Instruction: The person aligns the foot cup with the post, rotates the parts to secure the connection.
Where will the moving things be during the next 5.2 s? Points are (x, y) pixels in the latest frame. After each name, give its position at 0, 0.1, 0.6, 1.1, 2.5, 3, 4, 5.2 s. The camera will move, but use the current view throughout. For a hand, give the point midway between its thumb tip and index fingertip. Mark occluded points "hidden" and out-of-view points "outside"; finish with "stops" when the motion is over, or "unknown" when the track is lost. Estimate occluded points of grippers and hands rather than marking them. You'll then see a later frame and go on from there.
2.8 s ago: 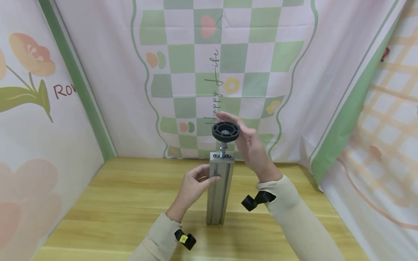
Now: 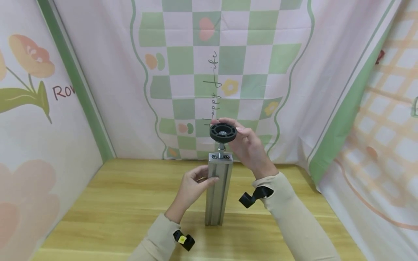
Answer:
right hand: (235, 124) (235, 125) (240, 129) (232, 137) (236, 125) (240, 132) (237, 120) (241, 134)

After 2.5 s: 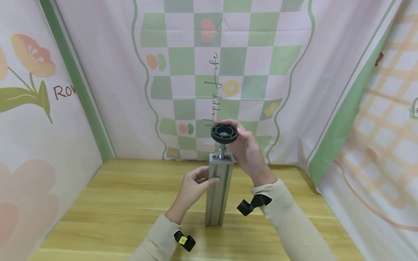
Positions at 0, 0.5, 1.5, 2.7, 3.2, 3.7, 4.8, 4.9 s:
right hand: (237, 126) (241, 133) (238, 121) (242, 135) (236, 136) (240, 122) (240, 131) (240, 134)

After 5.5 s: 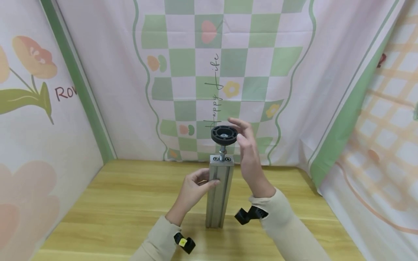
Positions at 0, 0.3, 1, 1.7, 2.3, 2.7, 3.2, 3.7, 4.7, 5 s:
right hand: (241, 128) (240, 124) (238, 127) (238, 138) (242, 123) (240, 127) (241, 130) (240, 140) (240, 123) (238, 126)

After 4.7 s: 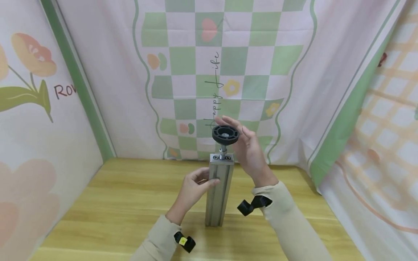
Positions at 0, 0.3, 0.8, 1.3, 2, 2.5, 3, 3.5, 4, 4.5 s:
right hand: (240, 122) (238, 125) (240, 129) (238, 139) (243, 122) (237, 123) (240, 127) (237, 139) (241, 129) (237, 123)

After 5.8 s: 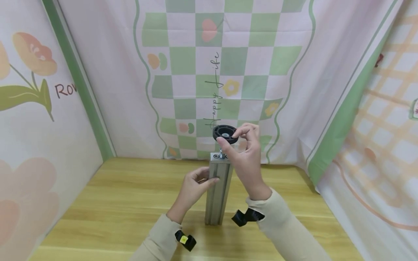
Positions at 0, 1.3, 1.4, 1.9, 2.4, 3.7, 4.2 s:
right hand: (234, 139) (237, 127) (237, 127) (242, 135) (238, 137) (238, 125) (240, 139)

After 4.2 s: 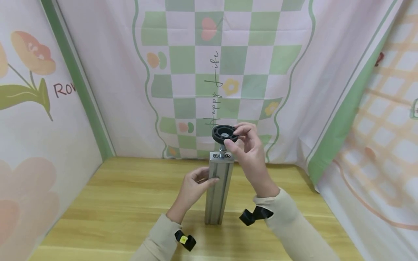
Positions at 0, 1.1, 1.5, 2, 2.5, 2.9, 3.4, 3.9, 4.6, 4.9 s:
right hand: (239, 139) (240, 123) (238, 125) (242, 132) (234, 141) (239, 130) (239, 123) (237, 125) (240, 137) (236, 139)

